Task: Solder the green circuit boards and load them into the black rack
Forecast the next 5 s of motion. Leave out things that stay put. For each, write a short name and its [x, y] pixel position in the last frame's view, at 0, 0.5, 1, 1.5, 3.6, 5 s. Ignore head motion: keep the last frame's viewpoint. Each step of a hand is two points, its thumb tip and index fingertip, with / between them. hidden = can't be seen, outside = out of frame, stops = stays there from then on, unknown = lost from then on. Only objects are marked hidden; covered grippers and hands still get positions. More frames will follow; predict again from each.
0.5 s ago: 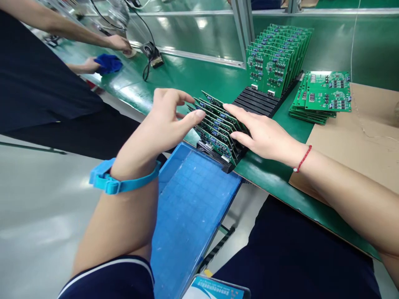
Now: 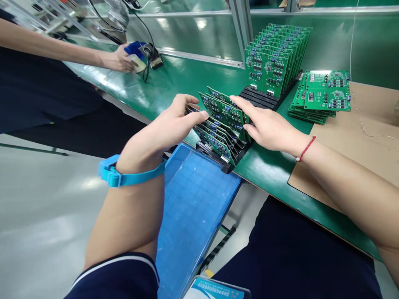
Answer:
left hand: [205, 114]/[199, 103] [206, 117]/[193, 90] [206, 116]/[202, 95] [206, 116]/[200, 95] [205, 116]/[200, 96] [199, 120]/[197, 104]
right hand: [246, 125]/[226, 99] [244, 122]/[219, 102] [245, 122]/[224, 100] [248, 123]/[229, 94] [229, 123]/[230, 125] [235, 147]/[234, 148]

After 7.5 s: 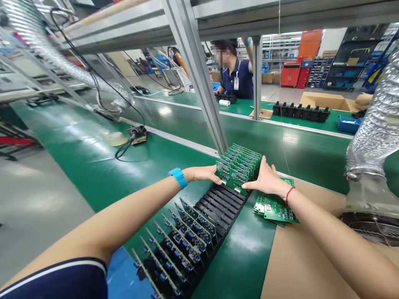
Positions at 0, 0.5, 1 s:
left hand: [219, 186]/[234, 172] [221, 181]/[230, 173] [224, 173]/[235, 157]

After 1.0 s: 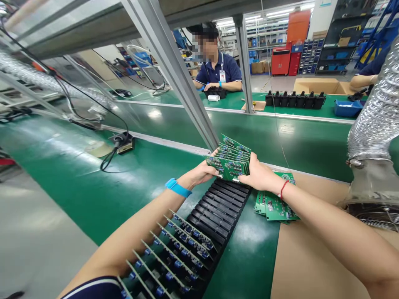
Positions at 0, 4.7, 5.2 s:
large bunch of green circuit boards: [231, 159] [184, 222] [198, 226]
left hand: [219, 174]/[230, 155] outside/[198, 232] outside/[198, 230]

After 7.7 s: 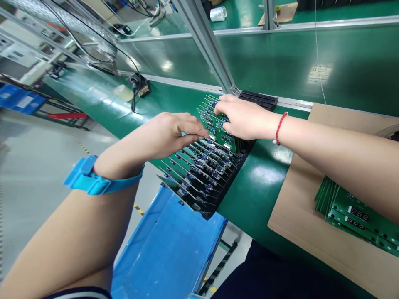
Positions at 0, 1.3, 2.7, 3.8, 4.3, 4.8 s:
large bunch of green circuit boards: [217, 123] [219, 122] [219, 123] hidden hidden [220, 134]
left hand: [203, 134]/[209, 140] [204, 136]/[210, 144] [204, 145]/[208, 152] [211, 133]/[214, 138] [210, 137]/[215, 143] [209, 126]/[215, 121]

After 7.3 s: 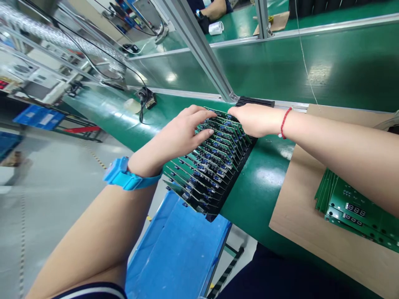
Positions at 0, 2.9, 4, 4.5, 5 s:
black slotted rack: [228, 159] [228, 159] [227, 153] [216, 157] [205, 161]
small bunch of green circuit boards: [199, 183] [199, 183] [194, 168] [188, 140] [183, 115]
large bunch of green circuit boards: [224, 135] [215, 136] [223, 130] [206, 136] [192, 141]
left hand: [213, 131]/[218, 118] [136, 133]/[178, 133] [176, 206]/[174, 208] [155, 170]/[152, 164] [152, 134]/[170, 132]

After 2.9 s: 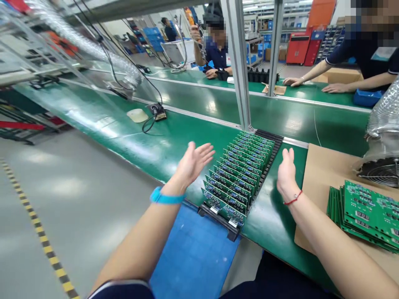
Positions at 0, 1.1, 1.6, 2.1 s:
black slotted rack: [244, 179] [239, 173] [226, 177] [213, 181]
small bunch of green circuit boards: [229, 193] [215, 183] [211, 157] [208, 136]
large bunch of green circuit boards: [249, 155] [244, 153] [226, 156] [210, 159]
left hand: [198, 143]/[215, 149] [202, 218]/[195, 223] [176, 182]/[171, 177] [182, 148]/[197, 148]

